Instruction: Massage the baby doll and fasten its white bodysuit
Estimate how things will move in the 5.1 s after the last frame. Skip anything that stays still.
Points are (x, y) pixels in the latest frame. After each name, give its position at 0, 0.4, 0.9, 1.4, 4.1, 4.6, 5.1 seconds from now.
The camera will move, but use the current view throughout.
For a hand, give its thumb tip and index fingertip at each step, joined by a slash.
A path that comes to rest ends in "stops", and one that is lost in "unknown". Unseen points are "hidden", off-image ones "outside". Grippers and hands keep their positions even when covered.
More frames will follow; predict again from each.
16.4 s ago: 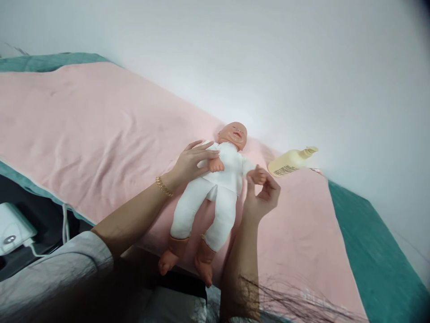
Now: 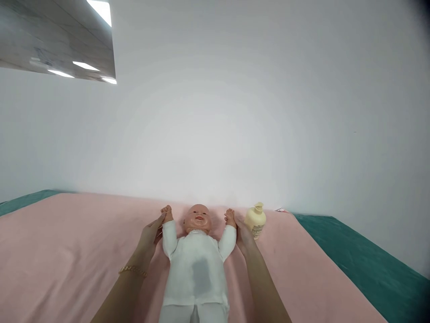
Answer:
left hand: (168, 213)/(169, 218) (178, 214)/(174, 227) (171, 212)/(171, 214) (152, 241)/(145, 227) unknown
right hand: (216, 214)/(217, 210) (209, 213)/(206, 215) (223, 211)/(222, 213) (251, 264)/(251, 247) unknown

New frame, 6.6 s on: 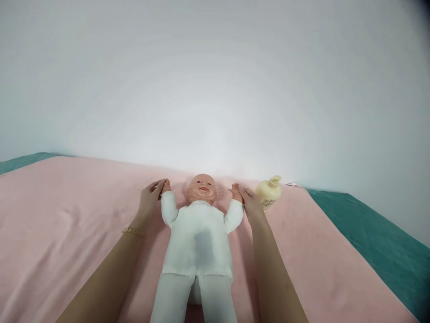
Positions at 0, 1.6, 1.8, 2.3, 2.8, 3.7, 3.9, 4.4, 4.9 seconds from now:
left hand: (165, 182)/(167, 181) (129, 284)/(133, 272) (129, 264)/(128, 251) (161, 188)/(162, 179) (176, 180)/(177, 178) (172, 180)/(168, 171) (151, 202)/(144, 184) (136, 281)/(138, 271) (126, 269)/(130, 269)
right hand: (238, 185)/(235, 187) (264, 277)/(271, 258) (269, 249)/(266, 230) (247, 196)/(244, 190) (232, 182)/(233, 179) (245, 186)/(246, 182) (258, 215)/(265, 203) (254, 287)/(255, 269) (263, 272)/(271, 251)

